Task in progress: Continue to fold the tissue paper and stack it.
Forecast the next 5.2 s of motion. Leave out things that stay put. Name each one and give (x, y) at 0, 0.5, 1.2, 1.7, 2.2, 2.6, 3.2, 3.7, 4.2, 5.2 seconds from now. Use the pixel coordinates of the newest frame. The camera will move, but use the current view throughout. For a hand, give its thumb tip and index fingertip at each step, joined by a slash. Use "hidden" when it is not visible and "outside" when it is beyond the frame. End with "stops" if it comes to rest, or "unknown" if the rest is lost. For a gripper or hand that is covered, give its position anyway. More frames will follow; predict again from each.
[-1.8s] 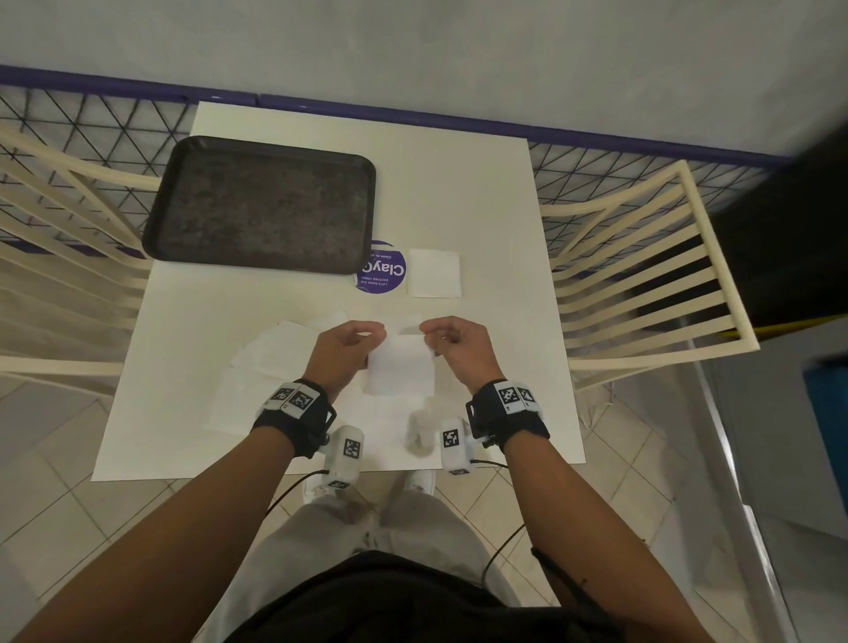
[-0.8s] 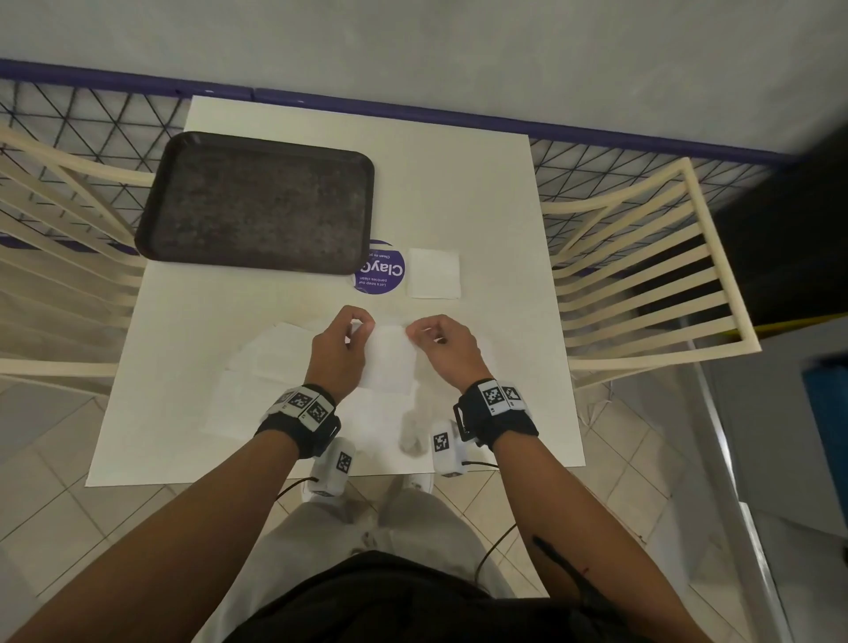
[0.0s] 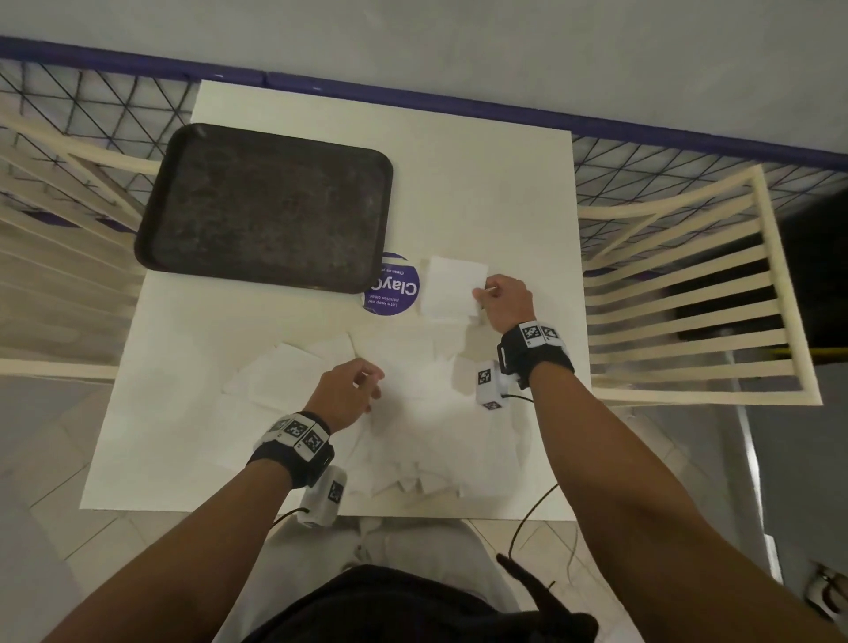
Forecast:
white tissue: hidden hidden (405, 383) (400, 397) (407, 408) (401, 410) (399, 418) (397, 416) (385, 413) (396, 373)
left hand: (375, 374)/(382, 379) (371, 376)/(380, 381) (363, 392)/(370, 388) (367, 403)/(365, 392) (381, 391)/(380, 405) (374, 393)/(370, 390) (356, 406)/(374, 398) (367, 386)/(372, 390) (367, 383)/(367, 390) (355, 347)/(357, 348)
right hand: (477, 292)/(482, 297) (474, 297)/(484, 289) (449, 372)/(446, 385) (418, 400)/(429, 405) (424, 401)/(430, 401) (426, 397)/(432, 391) (434, 392)/(423, 393) (421, 397)/(422, 381) (395, 390)/(398, 398) (425, 377)/(427, 377)

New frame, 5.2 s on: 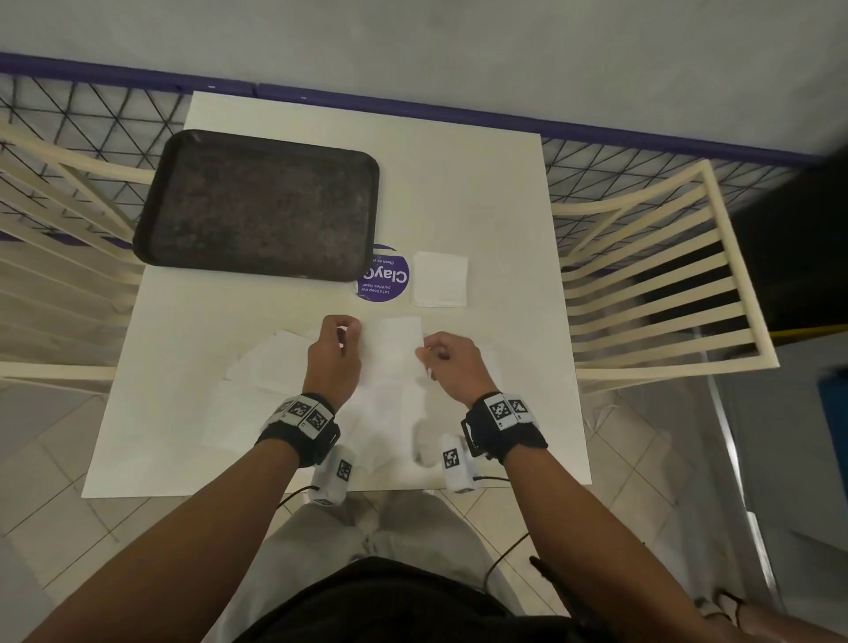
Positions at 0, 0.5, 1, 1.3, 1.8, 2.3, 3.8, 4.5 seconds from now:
white tissue: (392, 349) (441, 274) stops
white tissue: hidden hidden hidden hidden hidden hidden (445, 380) (386, 388)
left hand: (354, 323)/(355, 325) (364, 351)/(369, 358) (359, 345)/(367, 352) (373, 348)/(380, 354) (413, 371)/(418, 377) (422, 386)/(421, 381) (423, 357)/(425, 351) (383, 356)/(384, 357)
right hand: (420, 350)/(421, 352) (466, 276)/(466, 277) (458, 279)/(468, 279) (480, 308)/(476, 315) (480, 384)/(485, 395) (482, 389)/(486, 390) (465, 367)/(466, 354) (395, 359)/(403, 363)

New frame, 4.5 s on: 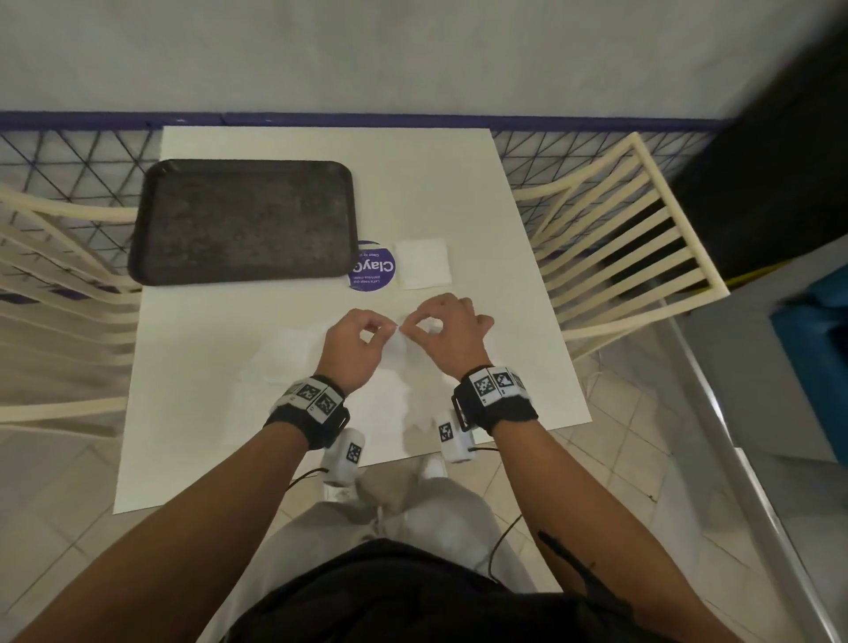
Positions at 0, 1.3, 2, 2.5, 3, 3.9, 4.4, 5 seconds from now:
white tissue: (398, 350) (415, 303) (423, 258) stops
white tissue: hidden hidden hidden hidden (418, 362) (424, 318) (417, 337) (411, 333)
left hand: (389, 325)/(390, 327) (381, 281)/(378, 284) (373, 338)/(380, 343) (395, 349)/(397, 352) (395, 361)/(398, 357) (401, 323)/(391, 318) (383, 318)/(395, 313) (390, 313)/(394, 312)
right hand: (401, 323)/(408, 328) (435, 303)/(442, 305) (438, 260)/(445, 257) (459, 287)/(457, 298) (433, 366)/(436, 358) (443, 327)/(444, 325) (427, 311)/(426, 299) (421, 313)/(425, 306)

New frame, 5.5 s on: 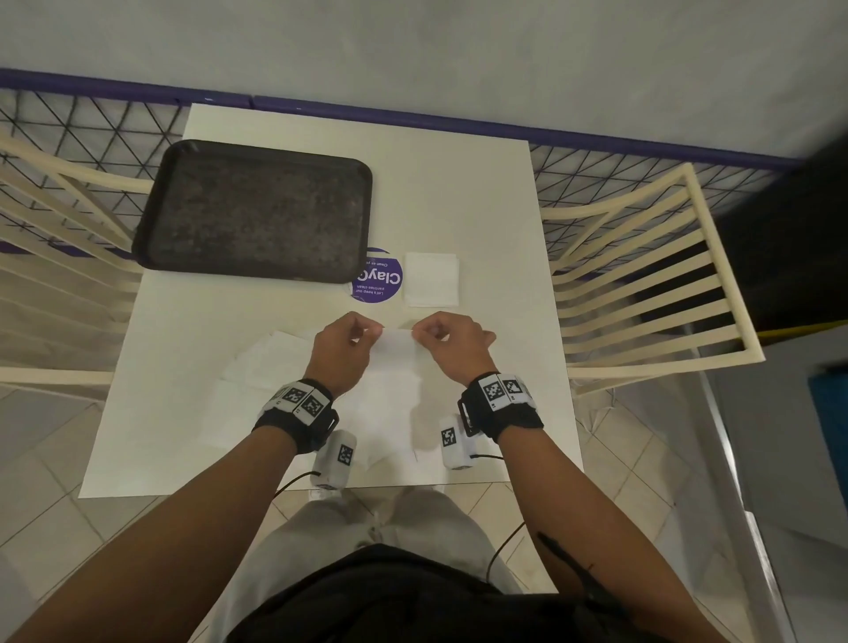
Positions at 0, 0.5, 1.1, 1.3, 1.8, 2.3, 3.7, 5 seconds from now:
white tissue: (394, 355) (397, 345) (428, 273) (431, 274) stops
white tissue: hidden hidden hidden hidden hidden hidden (430, 360) (408, 355)
left hand: (376, 328)/(375, 331) (370, 311)/(373, 314) (370, 339)/(379, 342) (365, 353)/(375, 356) (360, 357)/(372, 359) (368, 384)/(379, 383) (389, 376)/(388, 405) (384, 353)/(390, 344)
right hand: (416, 330)/(419, 337) (409, 317)/(417, 322) (445, 273)/(450, 274) (447, 272)/(452, 273) (448, 276)/(465, 270) (438, 367)/(430, 365) (452, 352)/(458, 352) (432, 351)/(436, 347)

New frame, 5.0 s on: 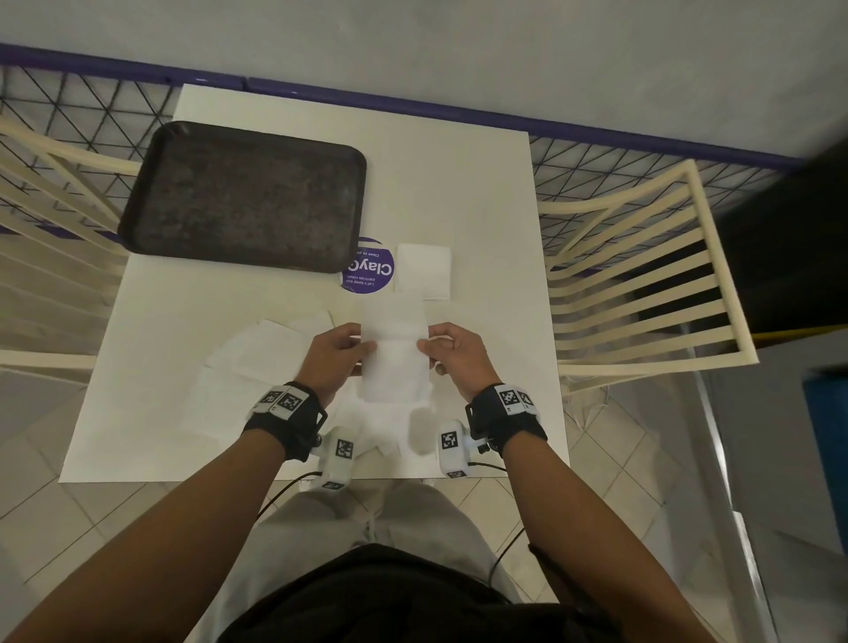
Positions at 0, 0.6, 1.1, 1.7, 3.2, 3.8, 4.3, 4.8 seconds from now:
white tissue: (395, 347) (397, 366) (388, 372) (386, 366) (423, 269) stops
left hand: (370, 345)/(377, 336) (356, 352)/(378, 343) (374, 339)/(374, 340) (361, 331)/(365, 334) (357, 349)/(360, 353) (363, 353)/(370, 358) (366, 383)/(372, 380) (400, 353)/(390, 354)
right hand: (419, 344)/(423, 340) (426, 342)/(421, 341) (407, 344)/(407, 334) (407, 340)/(408, 344) (444, 265)/(448, 267) (446, 314)/(441, 317) (426, 373)/(431, 369) (449, 330)/(451, 328)

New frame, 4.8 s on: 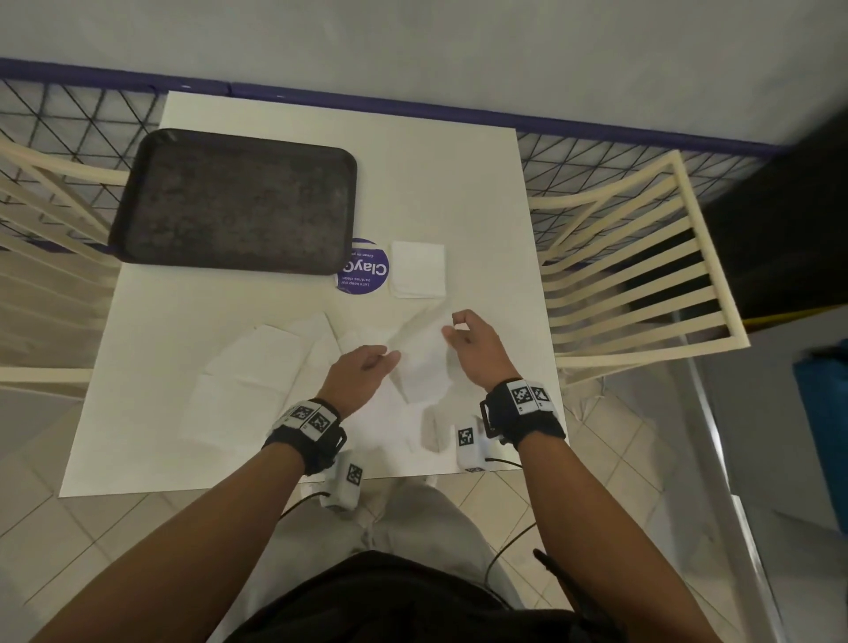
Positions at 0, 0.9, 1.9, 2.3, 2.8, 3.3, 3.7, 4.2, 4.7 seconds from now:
white tissue: (420, 351) (391, 344) (394, 359) (386, 353) (388, 348) (387, 331) (420, 265) stops
left hand: (399, 351)/(389, 353) (365, 333)/(370, 327) (368, 331)/(372, 334) (366, 327)/(366, 333) (358, 316)/(360, 318) (353, 302)/(352, 299) (357, 334)/(362, 340) (348, 334)/(357, 341) (358, 334)/(364, 343)
right hand: (447, 326)/(449, 325) (422, 339)/(428, 334) (403, 332)/(403, 322) (392, 330)/(391, 334) (413, 319)/(410, 322) (406, 322)/(413, 322) (440, 264)/(444, 267) (436, 264)/(444, 261) (450, 284)/(447, 279)

